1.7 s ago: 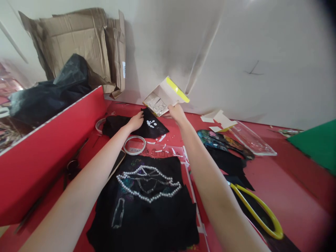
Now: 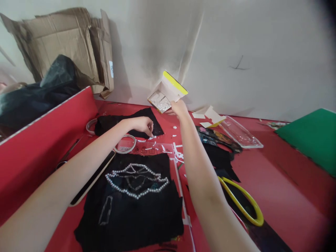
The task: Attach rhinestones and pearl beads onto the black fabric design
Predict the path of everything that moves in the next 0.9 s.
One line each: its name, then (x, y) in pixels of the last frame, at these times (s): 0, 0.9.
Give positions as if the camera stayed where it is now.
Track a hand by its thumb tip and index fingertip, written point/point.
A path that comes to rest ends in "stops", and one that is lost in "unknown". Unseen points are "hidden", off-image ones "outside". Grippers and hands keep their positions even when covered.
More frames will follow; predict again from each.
left hand: (152, 137)/(150, 133) (144, 138)/(146, 139)

